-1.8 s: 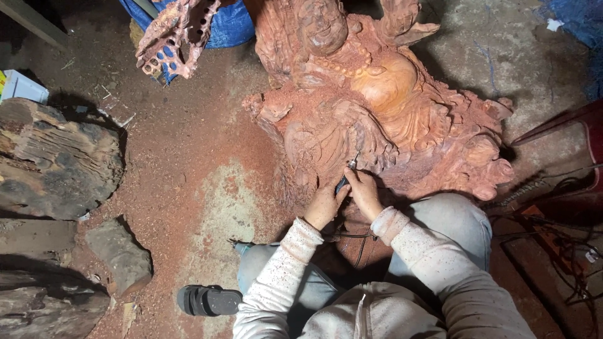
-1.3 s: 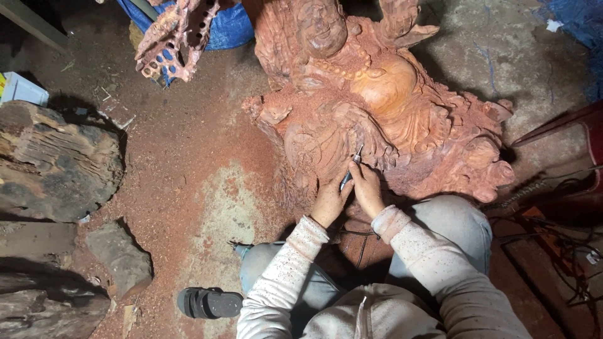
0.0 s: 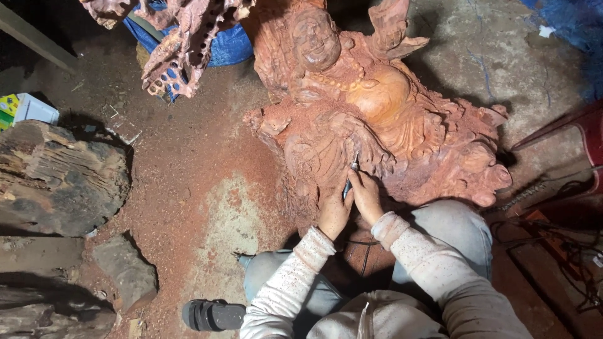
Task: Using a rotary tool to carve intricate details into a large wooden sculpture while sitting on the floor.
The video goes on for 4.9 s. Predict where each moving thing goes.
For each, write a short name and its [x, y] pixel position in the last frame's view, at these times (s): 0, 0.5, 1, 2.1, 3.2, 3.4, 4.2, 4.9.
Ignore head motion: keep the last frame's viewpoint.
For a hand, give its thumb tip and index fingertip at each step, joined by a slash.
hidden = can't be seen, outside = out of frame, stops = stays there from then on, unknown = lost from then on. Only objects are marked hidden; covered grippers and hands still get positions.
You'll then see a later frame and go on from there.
left hand: [356, 192]/[349, 175] [356, 196]/[349, 179] [354, 198]/[348, 177] [353, 196]/[344, 180] [352, 181]/[347, 161] [351, 187]/[344, 166] [351, 179]/[343, 160] [351, 180]/[344, 159]

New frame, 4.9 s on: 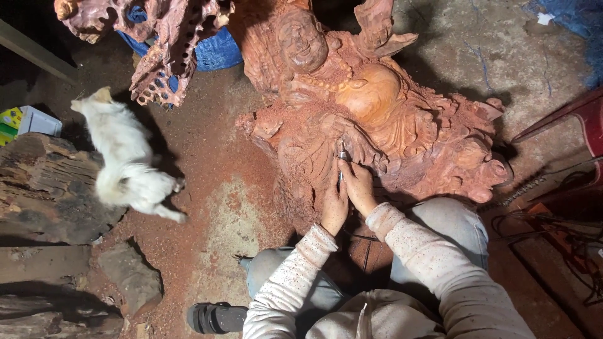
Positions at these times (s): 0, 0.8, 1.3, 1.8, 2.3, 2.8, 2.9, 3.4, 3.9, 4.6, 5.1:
left hand: [345, 179]/[337, 158] [344, 176]/[335, 157] [351, 178]/[344, 155] [354, 178]/[347, 158] [352, 178]/[347, 159] [351, 173]/[343, 148] [351, 173]/[344, 149] [351, 177]/[347, 153] [349, 175]/[343, 150] [350, 172]/[340, 145] [351, 177]/[345, 153]
right hand: [342, 164]/[340, 174] [339, 162]/[337, 170] [352, 160]/[346, 168] [340, 157]/[334, 165] [345, 159]/[339, 163] [347, 152]/[343, 160] [348, 152]/[345, 161] [350, 159]/[351, 166] stops

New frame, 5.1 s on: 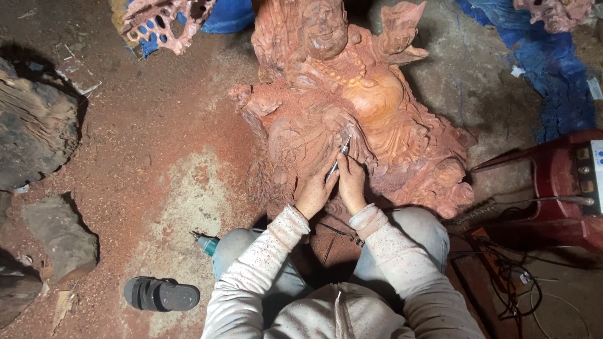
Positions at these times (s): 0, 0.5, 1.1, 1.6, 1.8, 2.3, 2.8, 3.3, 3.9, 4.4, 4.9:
slim black and silver rotary carving tool: [338, 161] [339, 159] [337, 166] [332, 174] [333, 174] [339, 170] [340, 169] [336, 173] [328, 180] stops
left hand: [338, 173]/[337, 149] [340, 168]/[338, 139] [336, 181]/[332, 164] [332, 184]/[328, 171] [332, 184]/[330, 170] [340, 182]/[338, 162] [338, 178]/[340, 160] [335, 183]/[336, 167] [327, 190]/[326, 179] [328, 187]/[327, 178] [328, 185]/[328, 177]
right hand: [339, 156]/[335, 166] [340, 154]/[334, 164] [334, 159]/[330, 171] [329, 167]/[328, 180] [332, 167]/[331, 181] [340, 161]/[338, 174] [343, 161]/[341, 175] [337, 164]/[337, 181] [331, 171]/[330, 187] [331, 169]/[331, 183] [333, 168]/[331, 180]

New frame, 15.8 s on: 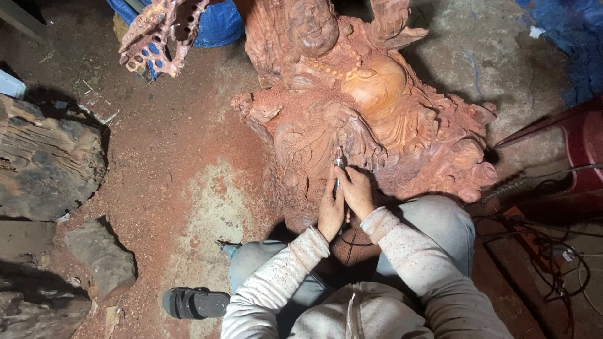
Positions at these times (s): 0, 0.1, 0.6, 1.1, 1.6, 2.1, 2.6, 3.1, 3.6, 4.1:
slim black and silver rotary carving tool: [338, 177] [337, 181] [358, 196] [399, 184] [404, 179] stops
left hand: [340, 187]/[334, 168] [339, 191]/[332, 171] [352, 202]/[348, 181] [404, 192]/[391, 170] [401, 182]/[390, 166] stops
right hand: [337, 169]/[338, 182] [335, 172]/[336, 184] [351, 184]/[357, 195] [388, 171]/[395, 182] [390, 165]/[399, 176] stops

